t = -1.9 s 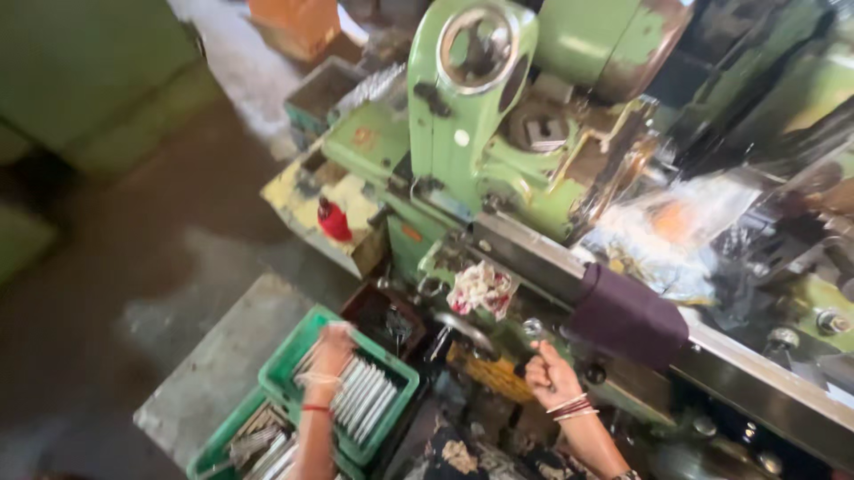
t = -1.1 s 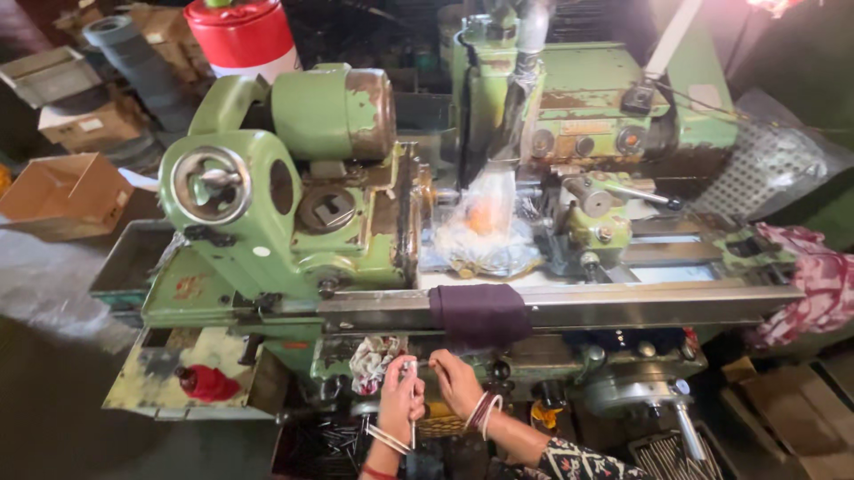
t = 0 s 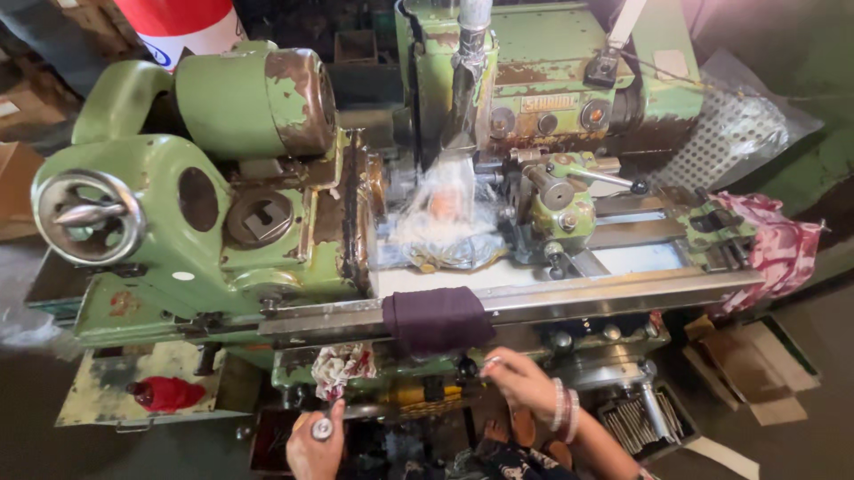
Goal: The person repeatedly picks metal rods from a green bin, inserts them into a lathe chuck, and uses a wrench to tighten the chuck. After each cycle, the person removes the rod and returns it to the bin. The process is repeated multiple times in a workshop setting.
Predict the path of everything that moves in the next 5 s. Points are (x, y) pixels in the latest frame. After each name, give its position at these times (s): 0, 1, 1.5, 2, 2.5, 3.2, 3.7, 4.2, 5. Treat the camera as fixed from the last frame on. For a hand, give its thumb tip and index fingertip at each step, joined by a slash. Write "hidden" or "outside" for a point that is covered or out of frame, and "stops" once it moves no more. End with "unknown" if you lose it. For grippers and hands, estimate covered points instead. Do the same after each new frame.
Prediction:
steel rod: (322, 431) (436, 175) (473, 188) (471, 187) (468, 187) (469, 184) (468, 183) (466, 208) (453, 181)
steel rod: hidden (489, 156) (489, 156) (489, 156) (489, 156) (489, 156) (489, 156) (474, 161) (476, 176)
metal clamping collar: (322, 429) (432, 163) (454, 174) (446, 171) (443, 172) (441, 170) (441, 170) (438, 192) (426, 182)
small metal wrench: (488, 364) (696, 161) hidden hidden hidden hidden hidden hidden hidden
left hand: (341, 400)/(327, 422) (455, 162)/(454, 190) (456, 161)/(462, 170) (447, 160)/(450, 167) (445, 161)/(446, 172) (444, 161)/(446, 167) (446, 160)/(448, 165) (437, 162)/(437, 169) (428, 164)/(437, 167)
right hand: (491, 367)/(488, 375) (681, 167)/(686, 160) (643, 178)/(637, 171) (642, 180)/(638, 173) (642, 181)/(640, 176) (641, 180)/(639, 176) (641, 182)/(639, 179) (633, 191)/(632, 191) (627, 194)/(632, 197)

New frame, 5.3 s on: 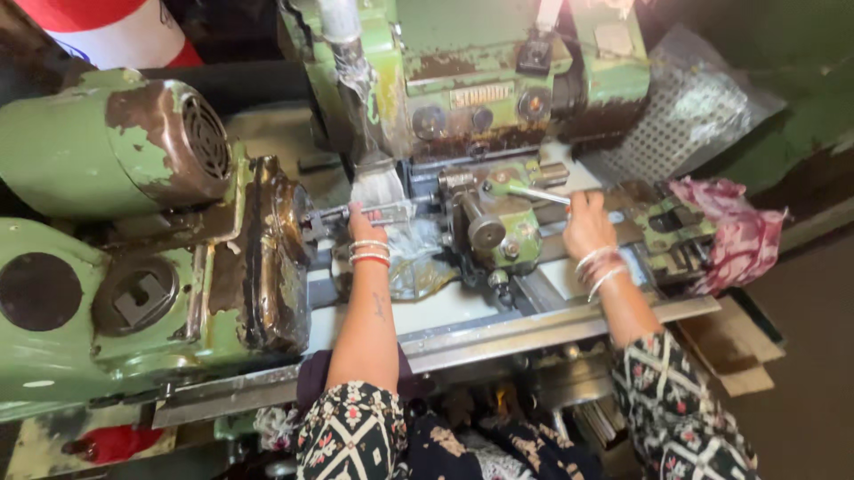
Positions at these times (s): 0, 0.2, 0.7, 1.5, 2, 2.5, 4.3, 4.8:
steel rod: (387, 221) (386, 221) (408, 213) (263, 475) outside outside hidden hidden
metal clamping collar: hidden hidden hidden (262, 467) outside outside (345, 430) (352, 430)
small metal wrench: hidden hidden hidden hidden outside hidden (359, 440) (367, 438)
left hand: (346, 193)/(357, 193) (347, 194)/(359, 191) (422, 212)/(405, 216) (275, 458)/(250, 459) outside outside outside unknown
right hand: (571, 215)/(570, 206) (620, 217)/(605, 191) (619, 337)/(623, 334) (359, 441)/(365, 449) outside (298, 468)/(302, 465) (363, 434)/(364, 442) (371, 429)/(372, 437)

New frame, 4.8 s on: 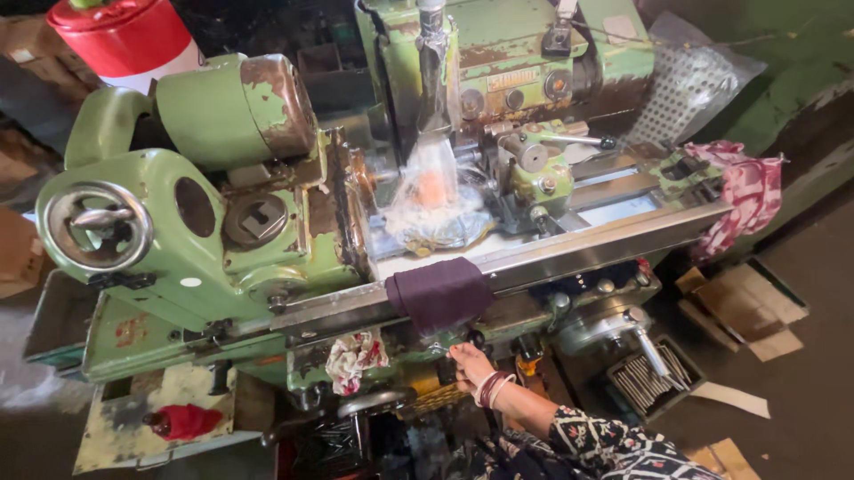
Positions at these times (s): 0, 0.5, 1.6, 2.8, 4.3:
steel rod: hidden hidden hidden (440, 324) (478, 287)
metal clamping collar: (435, 348) (411, 353) (428, 356) (478, 309) hidden
small metal wrench: (448, 353) (424, 356) (441, 359) (487, 321) hidden
right hand: (452, 346)/(453, 353) (428, 352)/(429, 358) (446, 352)/(447, 360) (498, 318)/(492, 327) (519, 322)/(544, 342)

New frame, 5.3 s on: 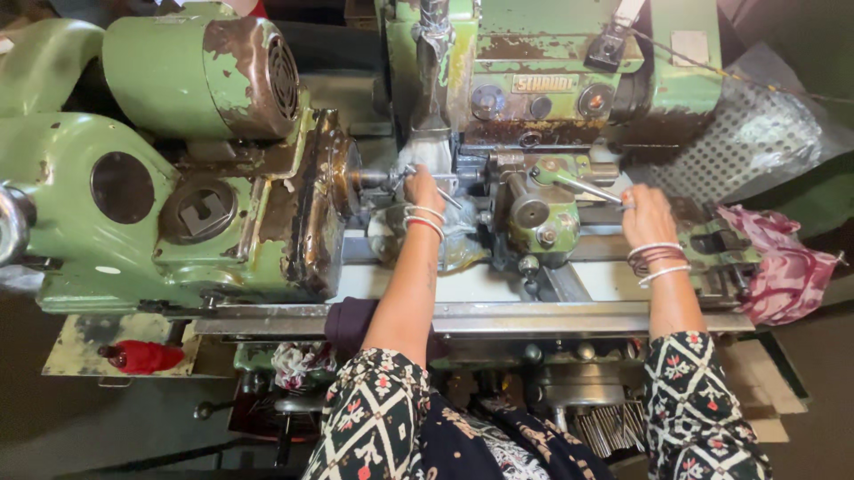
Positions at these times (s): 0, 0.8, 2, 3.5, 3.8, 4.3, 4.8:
steel rod: (438, 176) (421, 183) (424, 201) (276, 417) (269, 431) outside outside
steel rod: (442, 193) (431, 201) (428, 181) (410, 182) hidden hidden hidden
metal clamping collar: (395, 179) (396, 179) (397, 191) (278, 411) (269, 424) (328, 385) (370, 357)
metal clamping collar: (410, 171) hidden (393, 181) (369, 181) hidden hidden hidden
small metal wrench: hidden hidden hidden (329, 383) (344, 377) (368, 367) (389, 359)
left hand: (419, 156)/(428, 162) (401, 162)/(408, 163) (393, 164)/(404, 165) (292, 406)/(270, 396) (283, 426)/(256, 415) (275, 443)/(248, 430) outside
right hand: (631, 200)/(630, 195) (625, 190)/(629, 194) (612, 214)/(612, 205) (332, 379)/(331, 391) (303, 394)/(306, 402) (298, 418)/(301, 427) (391, 354)/(391, 357)

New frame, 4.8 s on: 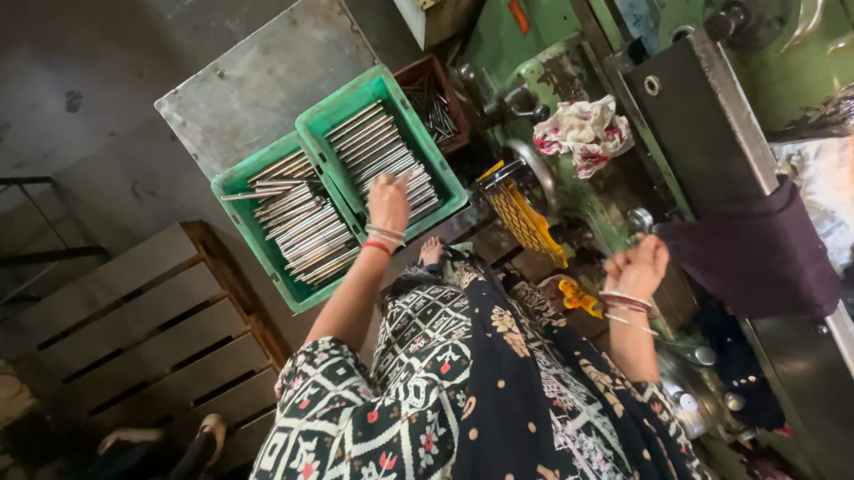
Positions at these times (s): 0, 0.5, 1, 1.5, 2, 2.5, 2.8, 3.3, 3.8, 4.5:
steel rod: hidden hidden (309, 137) (571, 206) (613, 210) (641, 257) (597, 169) (626, 182) (681, 215) outside
metal clamping collar: (640, 219) (662, 233) (637, 250) (605, 182) (613, 209) (627, 255) (598, 168) (628, 181) (682, 214) outside
small metal wrench: (643, 236) (659, 252) (624, 265) (595, 204) (631, 243) (672, 288) (699, 318) outside outside outside
left hand: (403, 185)/(412, 175) (311, 182)/(295, 169) (324, 137)/(307, 114) (605, 192)/(614, 173) (624, 236)/(644, 203) (660, 275)/(643, 258) (631, 179)/(607, 176) (664, 180)/(632, 181) (723, 211)/(691, 207) outside
right hand: (652, 237)/(645, 237) (669, 253)/(659, 256) (634, 260)/(628, 266) (603, 199)/(595, 204) (622, 212)/(605, 232) (653, 254)/(617, 270) (690, 318)/(679, 315) outside outside outside

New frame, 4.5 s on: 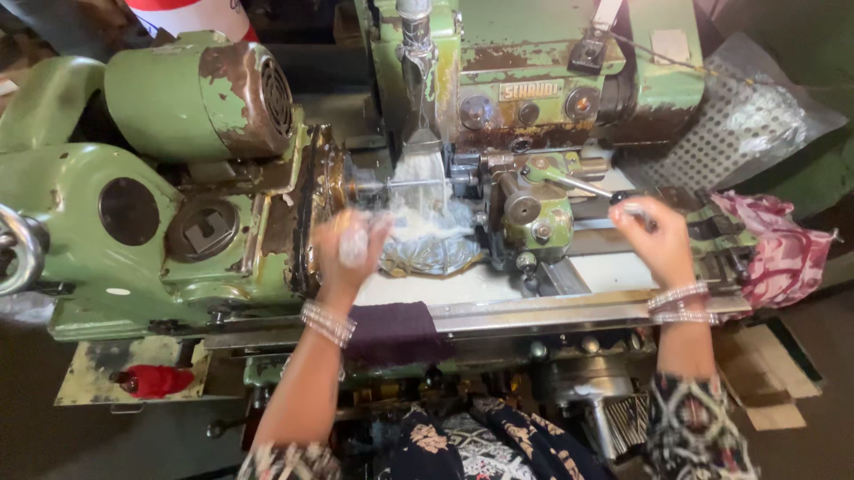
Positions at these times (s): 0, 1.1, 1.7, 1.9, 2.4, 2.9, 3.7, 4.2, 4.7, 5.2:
steel rod: (352, 247) (432, 194) (432, 191) (431, 190) (433, 190) (434, 188) (428, 202) (423, 182) stops
metal clamping collar: (352, 245) (404, 177) (401, 176) (400, 176) (400, 176) (404, 175) (395, 198) (390, 185) stops
left hand: (387, 222)/(377, 231) (409, 163)/(416, 168) (407, 164)/(410, 166) (407, 165)/(411, 166) (407, 165)/(412, 167) (413, 160)/(420, 166) (393, 170)/(402, 174) (387, 167)/(402, 167) stops
right hand: (619, 220)/(620, 217) (608, 189)/(608, 190) (607, 189)/(610, 189) (607, 190)/(609, 191) (606, 188)/(609, 190) (608, 185)/(609, 186) (614, 186)/(610, 189) (597, 204)/(605, 207) (595, 207)/(595, 208) (717, 218)/(712, 188)

